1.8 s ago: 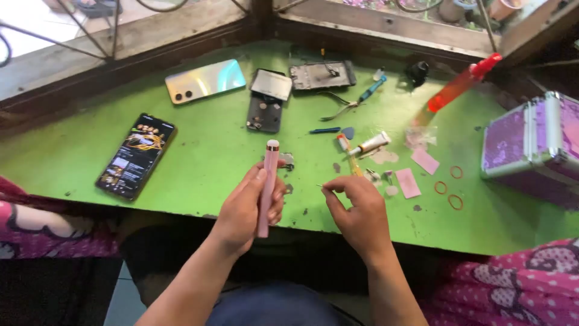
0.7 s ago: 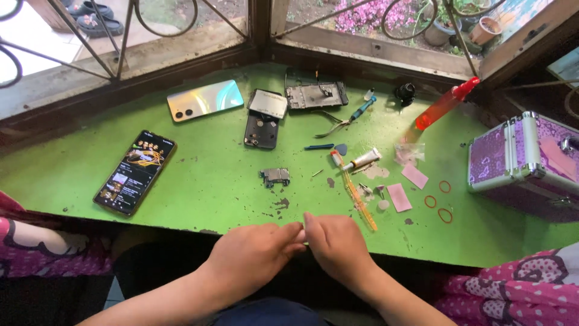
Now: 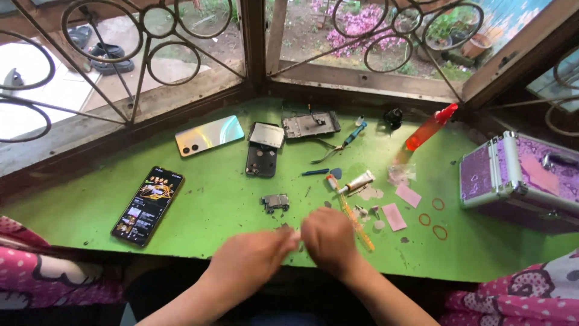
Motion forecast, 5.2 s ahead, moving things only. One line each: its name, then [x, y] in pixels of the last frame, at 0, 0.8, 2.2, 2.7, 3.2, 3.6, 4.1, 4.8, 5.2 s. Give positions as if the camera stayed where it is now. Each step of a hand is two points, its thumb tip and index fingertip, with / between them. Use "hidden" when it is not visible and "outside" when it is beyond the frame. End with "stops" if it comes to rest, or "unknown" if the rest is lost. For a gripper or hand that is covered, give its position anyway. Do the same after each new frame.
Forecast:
pink pen-shaped rotary tool: [297, 239] [309, 249] [258, 203] [255, 195] [259, 211] [258, 216] [268, 225] [277, 230] [277, 231]
small metal drill bit: [308, 191] [308, 191] [308, 191] [308, 191] [308, 191] [308, 191] [306, 190] [295, 209] [294, 210]
left hand: [295, 244]/[284, 245] [307, 248]/[304, 268] [232, 179]/[257, 198] [224, 173]/[254, 189] [240, 177]/[261, 204] [245, 200]/[268, 218] [265, 216]/[284, 227] [282, 223]/[291, 239] [277, 224]/[292, 237]
right hand: [305, 224]/[312, 242] [319, 239]/[327, 250] [284, 222]/[286, 259] [277, 229]/[294, 239] [265, 255]/[277, 253] [293, 233]/[293, 231] [314, 188]/[314, 183] [301, 214]/[300, 211] [307, 212]/[304, 201]

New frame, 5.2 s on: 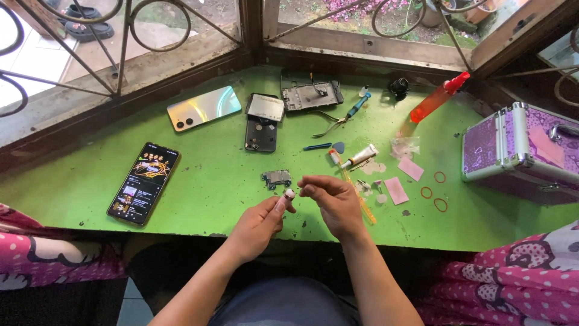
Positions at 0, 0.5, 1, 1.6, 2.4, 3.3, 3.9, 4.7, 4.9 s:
small metal drill bit: [299, 189] [296, 190] [298, 191] [304, 188] [309, 183] [315, 193] [314, 184] [309, 184] [307, 181]
right hand: [309, 189]/[306, 178] [306, 186]/[313, 182] [308, 188]/[315, 168] [308, 190]/[320, 159] [317, 186]/[321, 180] [323, 190]/[328, 183] [314, 190]/[318, 176] [311, 189]/[318, 173] [310, 185]/[313, 173]

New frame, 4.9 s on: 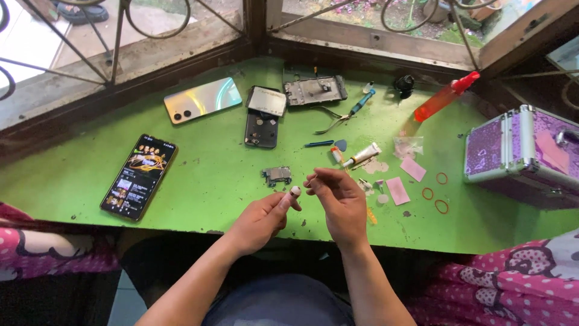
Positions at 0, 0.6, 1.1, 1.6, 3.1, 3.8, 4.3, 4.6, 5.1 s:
pink pen-shaped rotary tool: [283, 205] [283, 207] [286, 205] [299, 214] [297, 213] [295, 210] [291, 205] stops
small metal drill bit: [310, 180] [302, 187] [304, 188] [322, 203] [321, 199] [318, 193] [308, 189] stops
left hand: [285, 199]/[298, 209] [287, 201]/[299, 211] [290, 199]/[300, 213] [307, 207]/[307, 225] [306, 207]/[308, 225] [301, 203]/[307, 221] [295, 199]/[299, 218] stops
right hand: [313, 183]/[316, 171] [307, 184]/[311, 174] [307, 186]/[309, 182] [325, 209]/[323, 200] [314, 208]/[316, 191] [318, 198]/[320, 186] [312, 186]/[308, 187] [318, 183]/[310, 183] [312, 183]/[307, 187]

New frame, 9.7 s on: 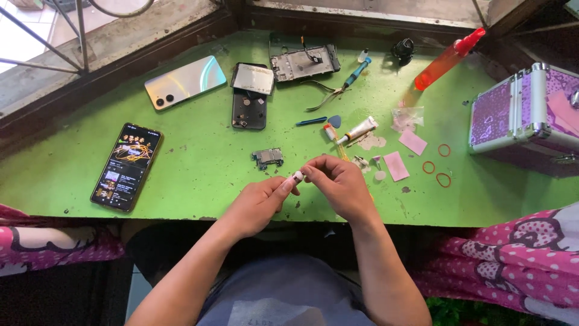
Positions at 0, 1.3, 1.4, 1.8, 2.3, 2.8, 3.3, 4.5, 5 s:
pink pen-shaped rotary tool: [286, 187] [294, 198] [293, 198] [293, 198] [300, 202] [258, 184] [264, 189] [293, 174] [306, 186]
small metal drill bit: [303, 172] hidden hidden hidden hidden hidden [256, 149] [269, 146] [295, 164]
left hand: [288, 182]/[296, 198] [300, 192]/[298, 210] [299, 194]/[299, 210] [298, 194]/[301, 209] [303, 200]/[299, 212] [244, 159]/[265, 168] [255, 172]/[273, 185] [284, 174]/[294, 170] [303, 193]/[304, 185]
right hand: [304, 167]/[301, 169] [307, 188]/[316, 184] [307, 188]/[316, 184] [305, 187]/[313, 187] [302, 190]/[317, 192] [262, 241]/[267, 233] [267, 244]/[268, 242] [297, 171]/[284, 188] [312, 186]/[300, 196]

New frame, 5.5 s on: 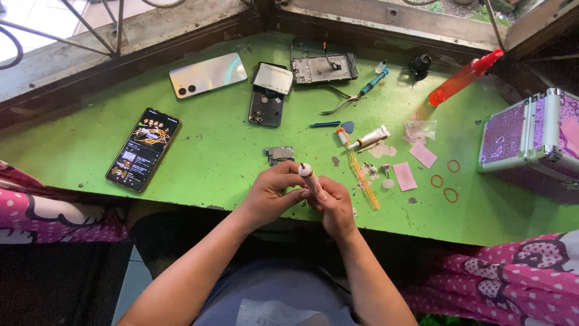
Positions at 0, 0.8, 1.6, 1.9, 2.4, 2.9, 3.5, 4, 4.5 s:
pink pen-shaped rotary tool: [314, 186] [312, 182] [284, 162] [280, 158] [278, 158] [277, 161] [280, 161] [311, 191] [315, 216]
small metal drill bit: [302, 165] [297, 159] [251, 120] [258, 114] [267, 114] [265, 119] [273, 119] [287, 160] [282, 194]
left hand: [312, 192]/[312, 186] [312, 190]/[313, 181] [277, 157]/[285, 153] [274, 156]/[280, 141] [272, 159]/[286, 151] [270, 160]/[288, 151] [273, 163]/[285, 146] [286, 174]/[298, 147] [210, 150]/[302, 126]
right hand: [316, 188]/[310, 198] [313, 183]/[307, 195] [309, 194]/[301, 157] [293, 194]/[287, 158] [284, 201]/[285, 167] [284, 204]/[284, 171] [284, 203]/[287, 174] [319, 197]/[305, 192] [322, 220]/[321, 237]

